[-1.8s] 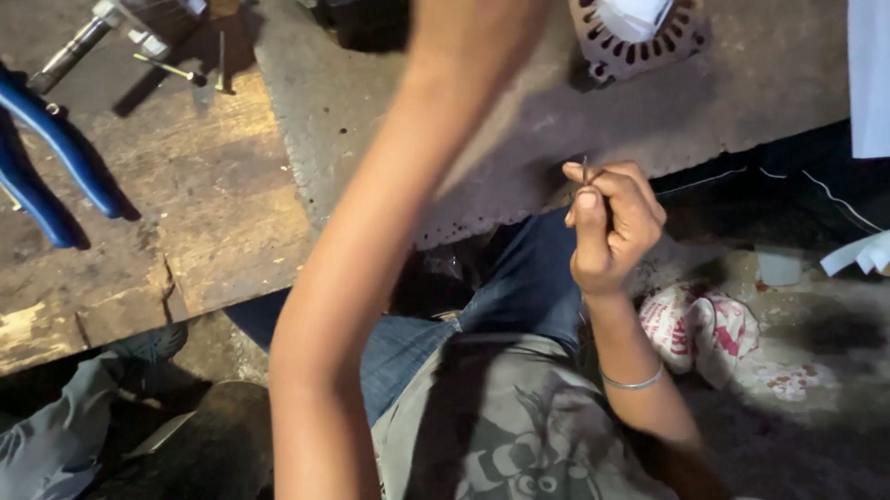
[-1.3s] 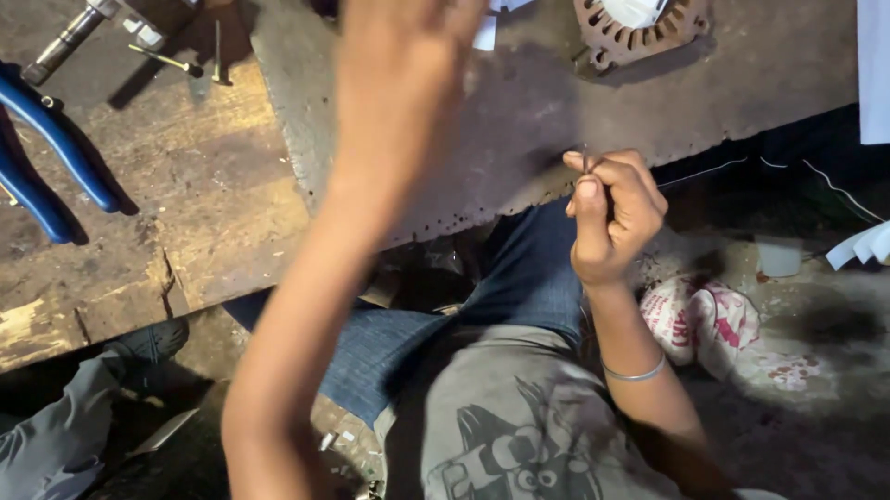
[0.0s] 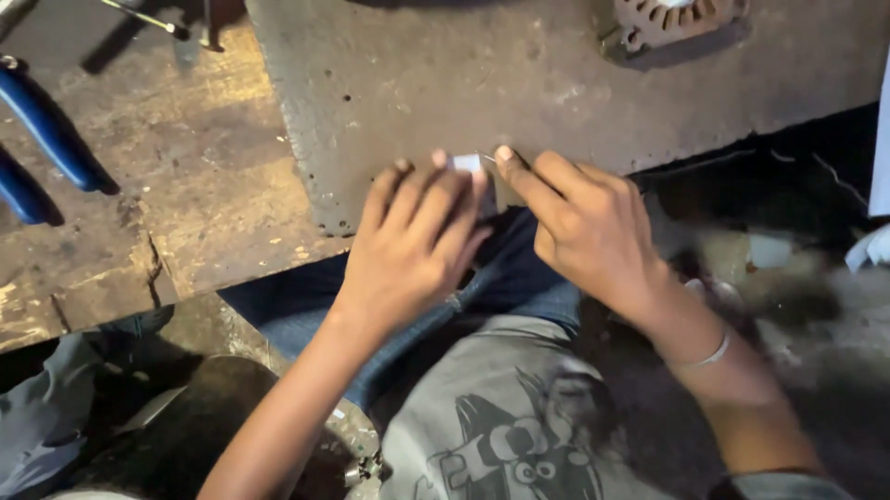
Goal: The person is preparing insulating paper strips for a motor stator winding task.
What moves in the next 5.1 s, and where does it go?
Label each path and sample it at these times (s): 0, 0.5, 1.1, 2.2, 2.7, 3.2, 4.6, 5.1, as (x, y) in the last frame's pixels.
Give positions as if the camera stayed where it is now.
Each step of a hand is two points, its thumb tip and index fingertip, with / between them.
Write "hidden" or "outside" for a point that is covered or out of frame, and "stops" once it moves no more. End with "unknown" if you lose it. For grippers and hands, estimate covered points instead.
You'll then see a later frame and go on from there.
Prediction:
small thin metal creasing tool: (491, 160) (486, 182) (491, 154) (498, 164) (492, 164) (592, 107) (502, 173) (508, 153)
white insulating paper square: (464, 164) (454, 169) (474, 231) (480, 196) (463, 178) (378, 60) stops
white insulating paper square: hidden hidden hidden hidden hidden hidden (463, 172) (471, 189)
left hand: (469, 221)/(465, 174) (462, 213)/(470, 184) (477, 233)/(493, 202) (481, 200)/(477, 188) (476, 217)/(476, 200) (532, 69)/outside (484, 197)/(480, 172) (492, 229)/(499, 188)
right hand: (544, 199)/(496, 153) (555, 207)/(501, 165) (548, 186)/(508, 156) (549, 193)/(511, 164) (552, 199)/(502, 162) (595, 139)/(594, 107) (569, 186)/(531, 153) (559, 181)/(521, 153)

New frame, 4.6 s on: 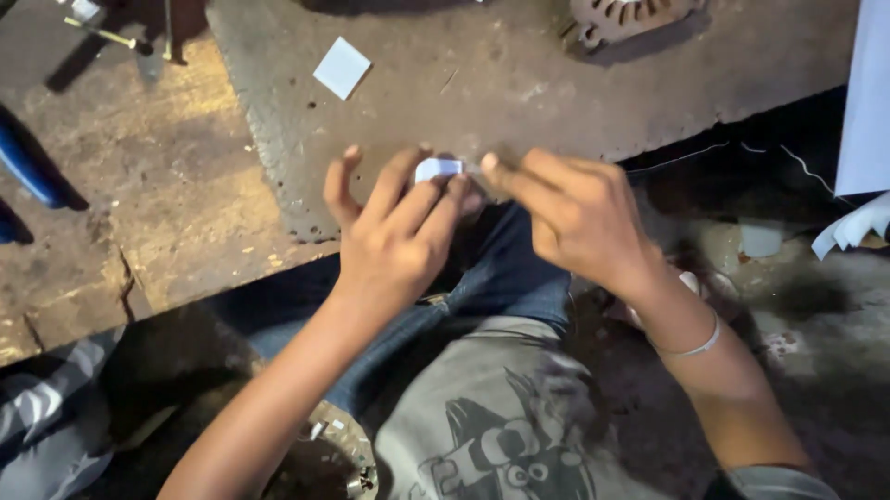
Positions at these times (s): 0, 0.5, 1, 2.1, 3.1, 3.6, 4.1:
small thin metal creasing tool: (478, 171) (482, 151) (484, 154) (478, 178) (551, 93) (538, 114) (483, 168)
white insulating paper square: (438, 171) (446, 187) (454, 170) (447, 163) (396, 152) (369, 146) (369, 146)
white insulating paper square: hidden hidden hidden hidden hidden (459, 147) (446, 168)
left hand: (461, 196)/(455, 171) (469, 226)/(473, 185) (466, 206)/(460, 170) (459, 196)/(455, 182) (414, 96)/(412, 7) (454, 195)/(460, 159) (454, 202)/(465, 176)
right hand: (545, 182)/(505, 150) (534, 176)/(495, 150) (538, 175)/(500, 152) (533, 203)/(486, 171) (567, 131)/(561, 105) (561, 135)/(554, 108) (547, 185)/(498, 155)

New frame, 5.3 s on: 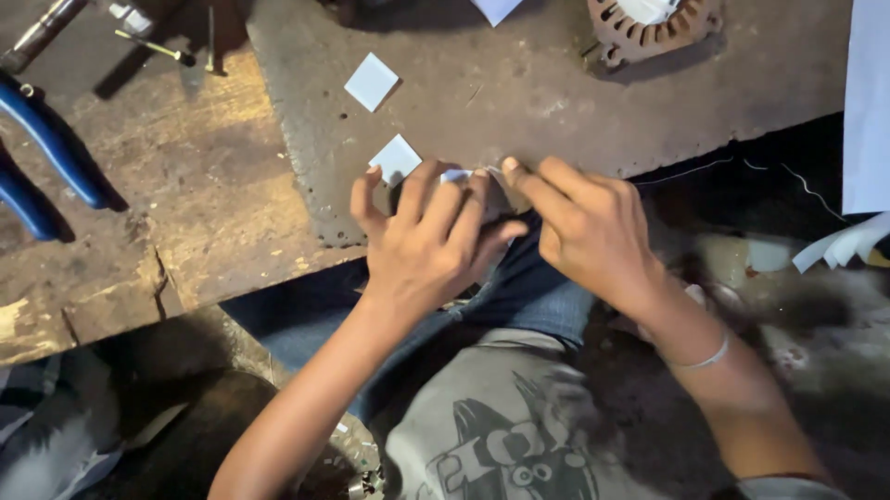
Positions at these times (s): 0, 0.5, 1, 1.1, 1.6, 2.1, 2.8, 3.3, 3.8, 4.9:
small thin metal creasing tool: (495, 171) (500, 166) (493, 180) (493, 173) (493, 191) (561, 141) (518, 163) (504, 182) (502, 167) (499, 176)
white insulating paper square: (456, 175) (484, 182) (473, 175) (474, 179) (465, 184) (416, 89) (409, 90) stops
left hand: (497, 214)/(471, 187) (469, 194)/(462, 171) (474, 211)/(483, 183) (477, 211)/(484, 182) (472, 207)/(473, 192) (468, 131)/(470, 104) (470, 232)/(495, 187) (472, 216)/(481, 183) (475, 198)/(467, 188) (458, 186)/(461, 162)
right hand: (545, 207)/(501, 169) (546, 190)/(512, 158) (543, 207)/(499, 177) (548, 208)/(503, 166) (554, 207)/(513, 174) (571, 168)/(561, 144) (555, 185)/(531, 159) (547, 197)/(507, 174) (552, 187)/(518, 160) (544, 210)/(508, 175)

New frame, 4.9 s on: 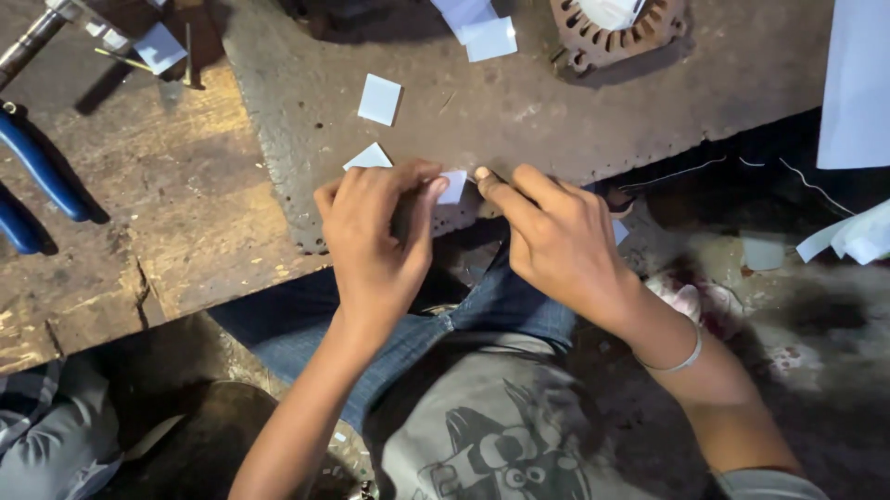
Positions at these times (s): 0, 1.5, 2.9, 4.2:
white insulating paper square: (451, 186) (438, 183) (390, 145) (390, 145)
white insulating paper square: hidden hidden (444, 180) (463, 220)
left hand: (431, 191)/(433, 168) (439, 214)/(445, 184) (453, 219)/(456, 189) (449, 233)/(463, 199)

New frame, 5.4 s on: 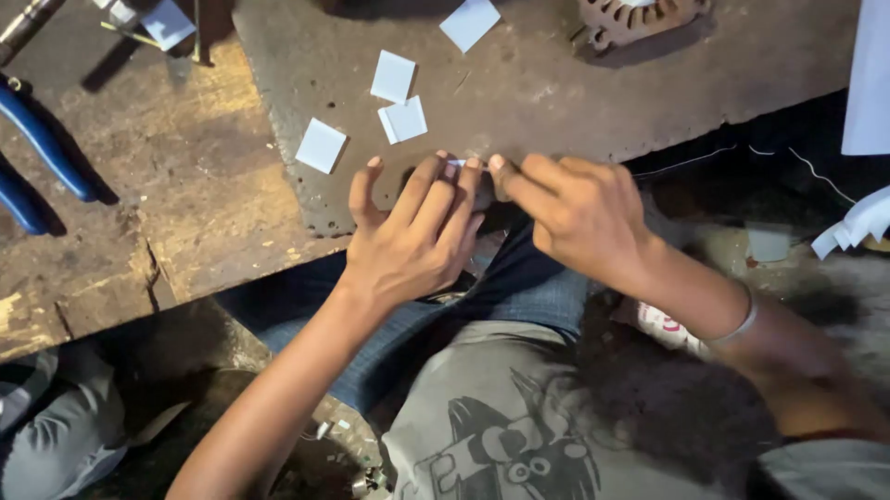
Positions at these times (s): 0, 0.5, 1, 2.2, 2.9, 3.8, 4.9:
small thin metal creasing tool: (484, 168) (488, 193) (488, 189) (487, 171) (509, 209) (494, 166) (484, 160)
white insulating paper square: (456, 164) (460, 163) (463, 161) (384, 55) stops
white insulating paper square: hidden hidden hidden (455, 157) (467, 172) (400, 107) (345, 69)
left hand: (471, 209)/(466, 161) (483, 218)/(467, 153) (471, 216)/(471, 165) (449, 217)/(467, 168) (451, 200)/(459, 169) (445, 183)/(445, 146) (458, 207)/(470, 169)
right hand: (525, 191)/(492, 167) (553, 204)/(499, 189) (541, 194)/(496, 187) (528, 178)/(503, 154) (552, 225)/(519, 205) (548, 194)/(502, 182) (544, 183)/(501, 146)

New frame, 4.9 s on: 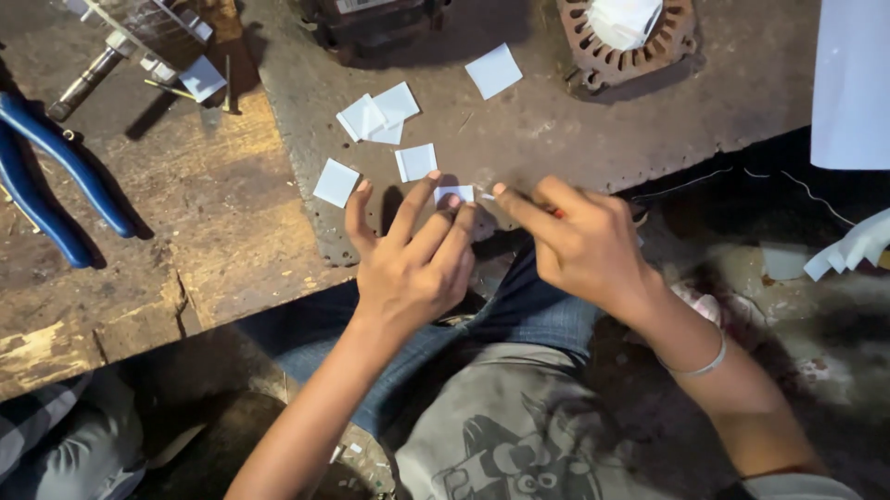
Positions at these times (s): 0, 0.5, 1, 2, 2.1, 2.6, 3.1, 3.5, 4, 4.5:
small thin metal creasing tool: (488, 196) (486, 196) (483, 199) (490, 182) (489, 188) (479, 194) (488, 226) (536, 152) (506, 192) hidden
white insulating paper square: (455, 196) (454, 195) (454, 200) (462, 196) (461, 197) (462, 191) (460, 197) (393, 145) stops
white insulating paper square: (492, 71) (492, 71) (492, 71) (492, 71) (492, 71) (492, 71) (492, 71) (492, 71) (479, 188) (470, 196)
left hand: (465, 239)/(476, 204) (469, 236)/(467, 201) (465, 227)/(469, 205) (462, 215)/(454, 195) (473, 230)/(464, 200) (468, 237)/(474, 201) (478, 232)/(477, 186) (520, 151)/(498, 70) (473, 235)/(479, 201) (465, 227)/(477, 196)
right hand: (545, 217)/(503, 184) (535, 221)/(493, 185) (541, 222)/(496, 186) (537, 204)/(502, 177) (539, 207)/(504, 180) (533, 220)/(493, 181) (550, 238)/(502, 218) (557, 175)/(550, 161) (538, 207)/(519, 187) (554, 214)/(540, 192)

